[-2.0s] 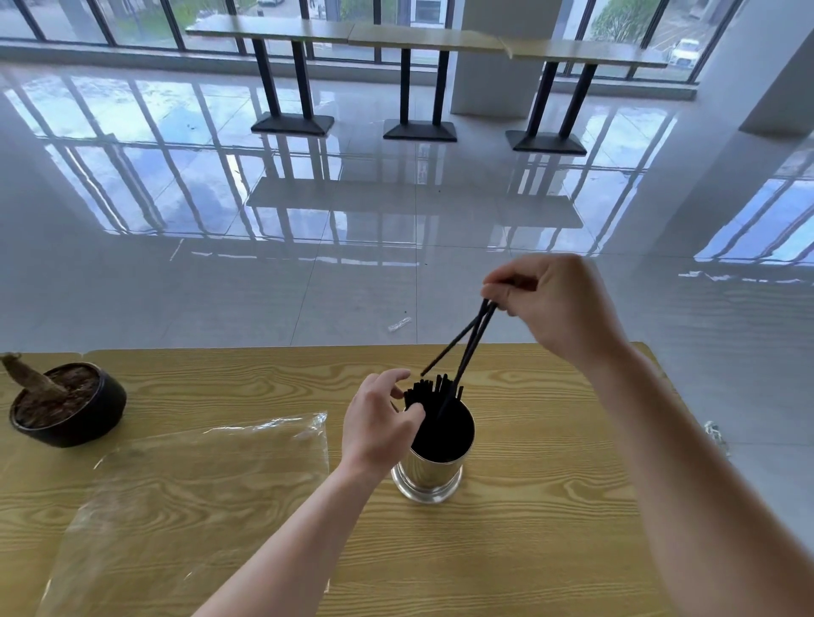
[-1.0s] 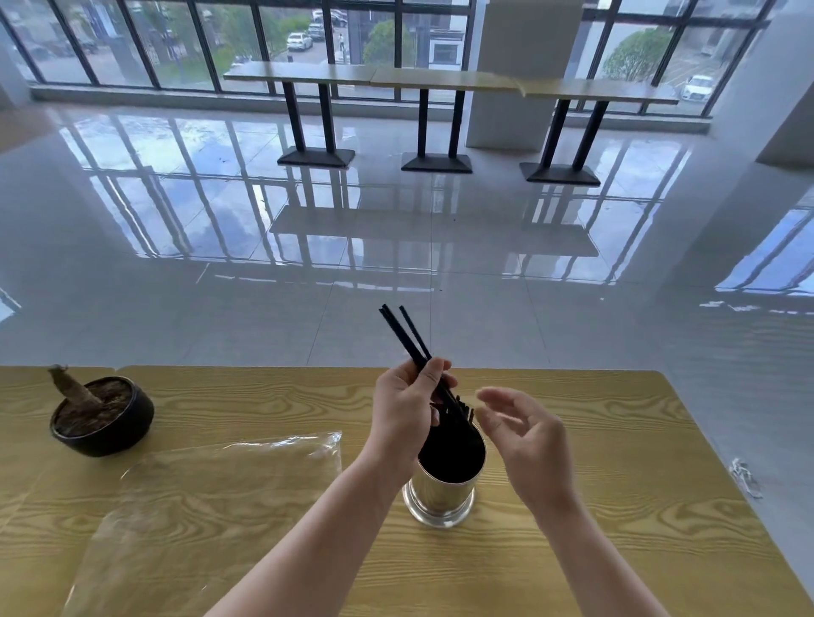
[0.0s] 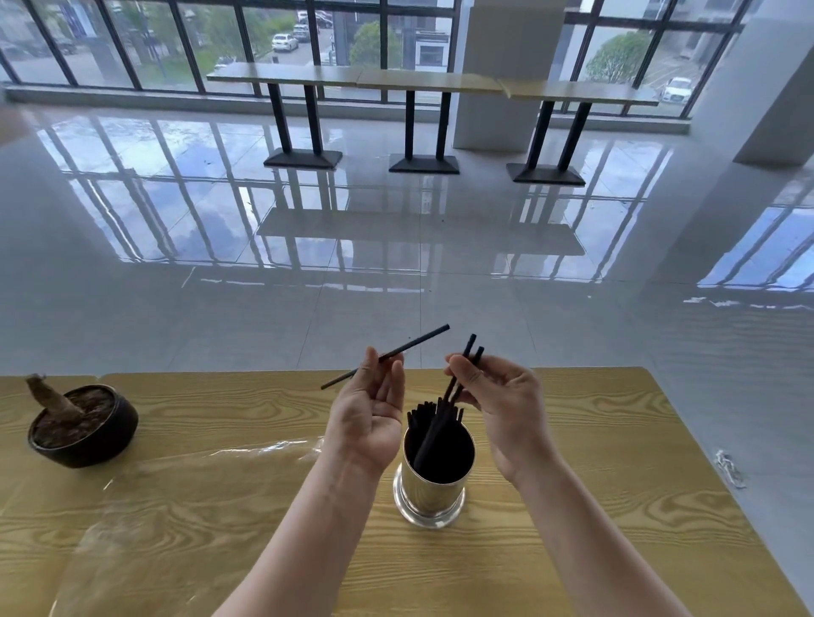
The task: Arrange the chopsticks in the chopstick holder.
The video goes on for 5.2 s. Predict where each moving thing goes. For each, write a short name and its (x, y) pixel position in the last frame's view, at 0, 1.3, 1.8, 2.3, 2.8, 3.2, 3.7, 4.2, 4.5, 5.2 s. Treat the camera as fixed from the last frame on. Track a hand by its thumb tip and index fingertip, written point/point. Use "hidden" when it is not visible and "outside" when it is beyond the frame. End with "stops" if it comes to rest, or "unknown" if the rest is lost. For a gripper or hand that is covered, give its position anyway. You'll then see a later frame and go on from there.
small bunch of black chopsticks: (450, 392) (487, 395) (462, 412) hidden hidden hidden hidden hidden hidden hidden
pair of black chopsticks: hidden hidden hidden hidden hidden hidden hidden (416, 392) (392, 374) (355, 374)
left hand: (380, 350)/(390, 358) (397, 423)/(387, 407) (412, 420)/(403, 399) (411, 430)/(406, 403) (413, 423)/(409, 400) (444, 391)/(442, 390) (428, 390)/(431, 384) (404, 373)/(409, 364) (359, 343)/(361, 331) (284, 378)/(276, 372)
right hand: (455, 363)/(447, 357) (502, 365)/(499, 363) (447, 420)/(461, 380) (464, 433)/(472, 406) (470, 414)/(467, 391) (456, 396)/(452, 420) (460, 397)/(448, 418) (448, 378)/(455, 413) (455, 388)/(449, 414) (444, 403)/(440, 412)

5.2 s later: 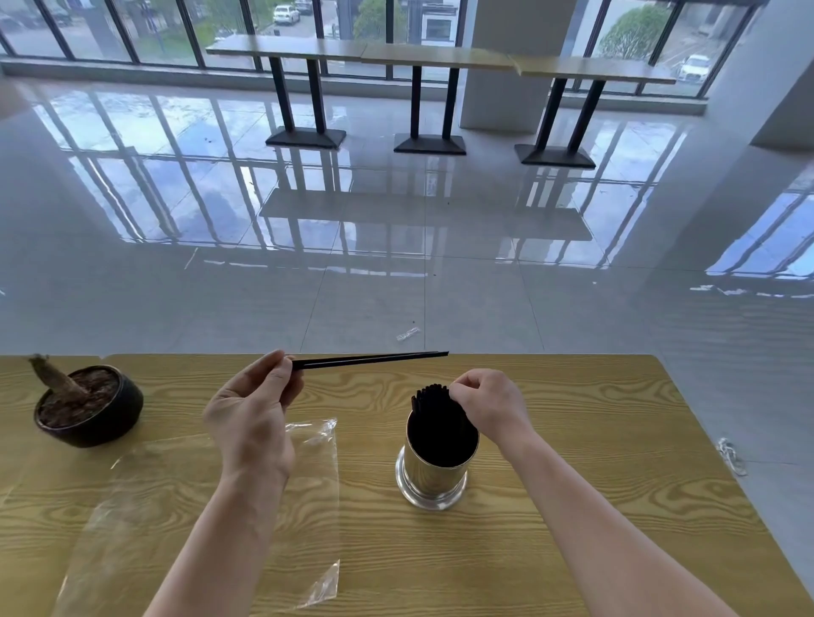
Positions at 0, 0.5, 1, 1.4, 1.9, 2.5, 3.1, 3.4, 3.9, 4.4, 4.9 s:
pair of black chopsticks: (362, 359) (363, 369) (383, 344) (379, 326) (395, 344) (404, 348) (359, 344) (425, 361) (451, 391) (477, 370) (468, 378)
single black chopstick: hidden (467, 373) (474, 401) (481, 428) (529, 388) (462, 330) (499, 387) (472, 389) (461, 392) (486, 371) (476, 378)
left hand: (289, 362)/(281, 356) (296, 358)/(289, 349) (351, 330)/(350, 316) (299, 346)/(285, 332) (289, 338)/(287, 319) (384, 332)/(381, 319) (357, 326)/(374, 332) (432, 362)/(446, 367) (454, 383)/(469, 386) (409, 370)/(411, 359) (421, 399)/(402, 377)
right hand: (452, 389)/(447, 398) (478, 339)/(474, 335) (403, 342)/(397, 333) (488, 326)/(488, 338) (476, 319)/(492, 326) (403, 324)/(406, 324) (444, 374)/(439, 331) (465, 310)/(436, 312) (451, 310)/(424, 311) (486, 328)/(489, 319) (452, 385)/(460, 397)

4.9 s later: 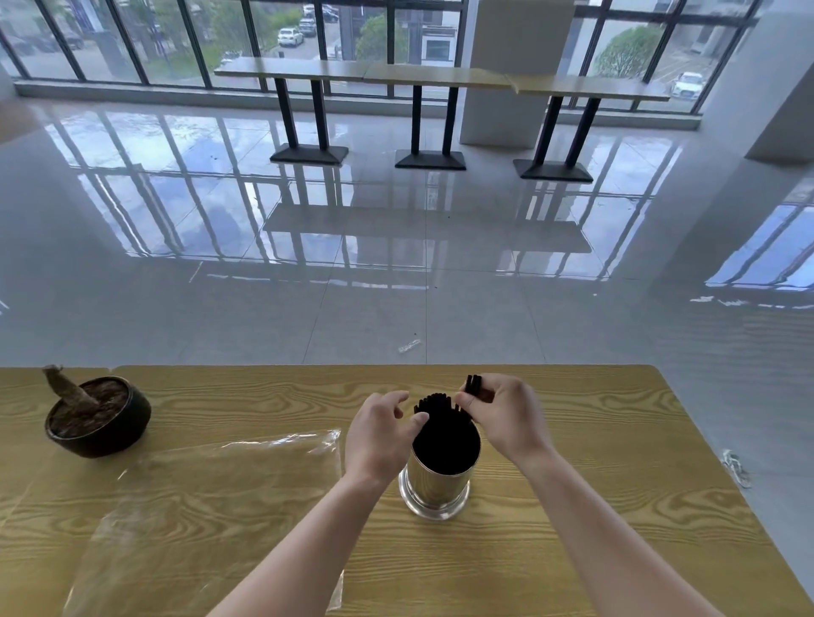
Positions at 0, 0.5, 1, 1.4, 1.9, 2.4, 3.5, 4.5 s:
left hand: (424, 408)/(406, 386) (428, 408)/(421, 390) (428, 412)/(423, 397) (425, 414)/(418, 395) (422, 418)/(402, 397) (420, 414)/(419, 411) (423, 421)/(429, 395) (427, 434)/(424, 411)
right hand: (455, 394)/(462, 405) (448, 413)/(457, 378) (458, 417)/(462, 383) (449, 414)/(451, 378) (459, 418)/(464, 384) (462, 414)/(459, 413) (446, 415)/(442, 379) (451, 425)/(471, 393)

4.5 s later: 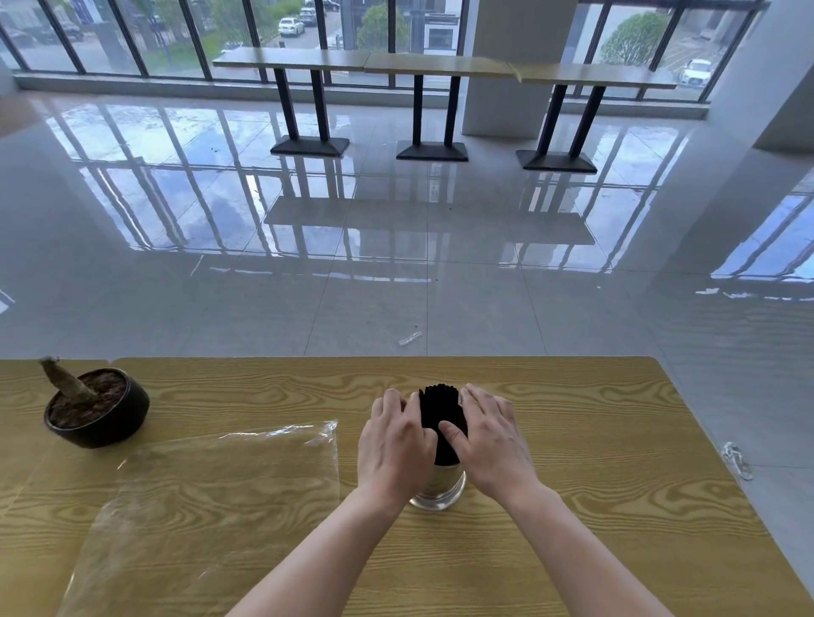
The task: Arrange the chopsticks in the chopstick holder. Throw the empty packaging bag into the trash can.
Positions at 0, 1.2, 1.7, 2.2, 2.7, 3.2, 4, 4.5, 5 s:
clear plastic packaging bag: (212, 523) (212, 523) (212, 523) (212, 523) (215, 520) (132, 537) (150, 533) (98, 534) outside
left hand: (421, 425)/(418, 402) (338, 435)/(308, 385) (124, 557)/(100, 531) (104, 593)/(59, 599) (110, 597)/(70, 602) outside/(56, 606) (74, 604)/(67, 610) (50, 597)/(56, 603) outside
right hand: (444, 416)/(466, 384) (377, 414)/(383, 371) (313, 513)/(333, 491) (311, 542)/(344, 530) (320, 517)/(320, 518) (139, 523)/(133, 529) (185, 558)/(208, 555) (129, 573)/(122, 578) outside/(70, 600)

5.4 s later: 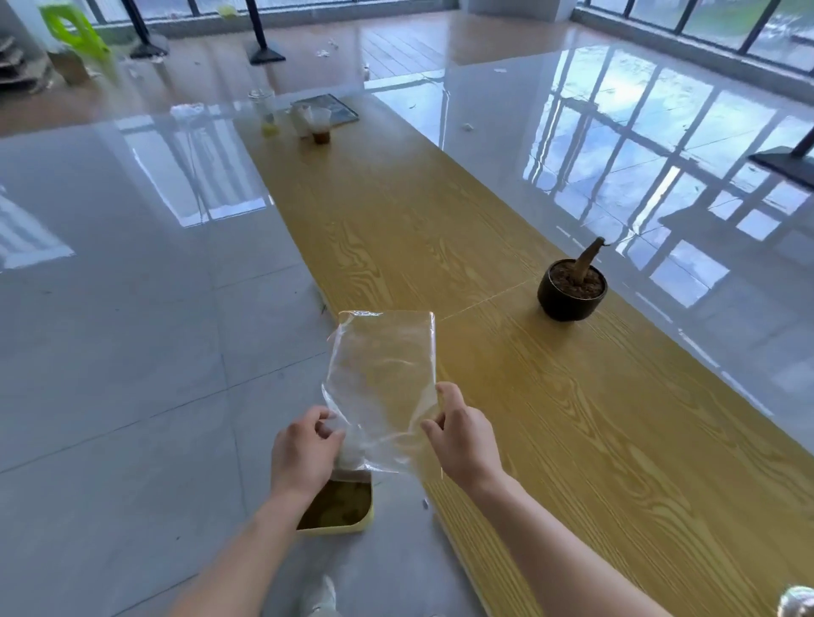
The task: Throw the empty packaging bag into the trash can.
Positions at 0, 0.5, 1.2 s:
clear plastic packaging bag: (382, 391) (287, 421) (317, 468)
left hand: (341, 428)/(334, 417) (238, 451)/(234, 449) (281, 486)/(275, 490)
right hand: (426, 419)/(437, 382) (320, 432)/(322, 417) (341, 469)/(337, 471)

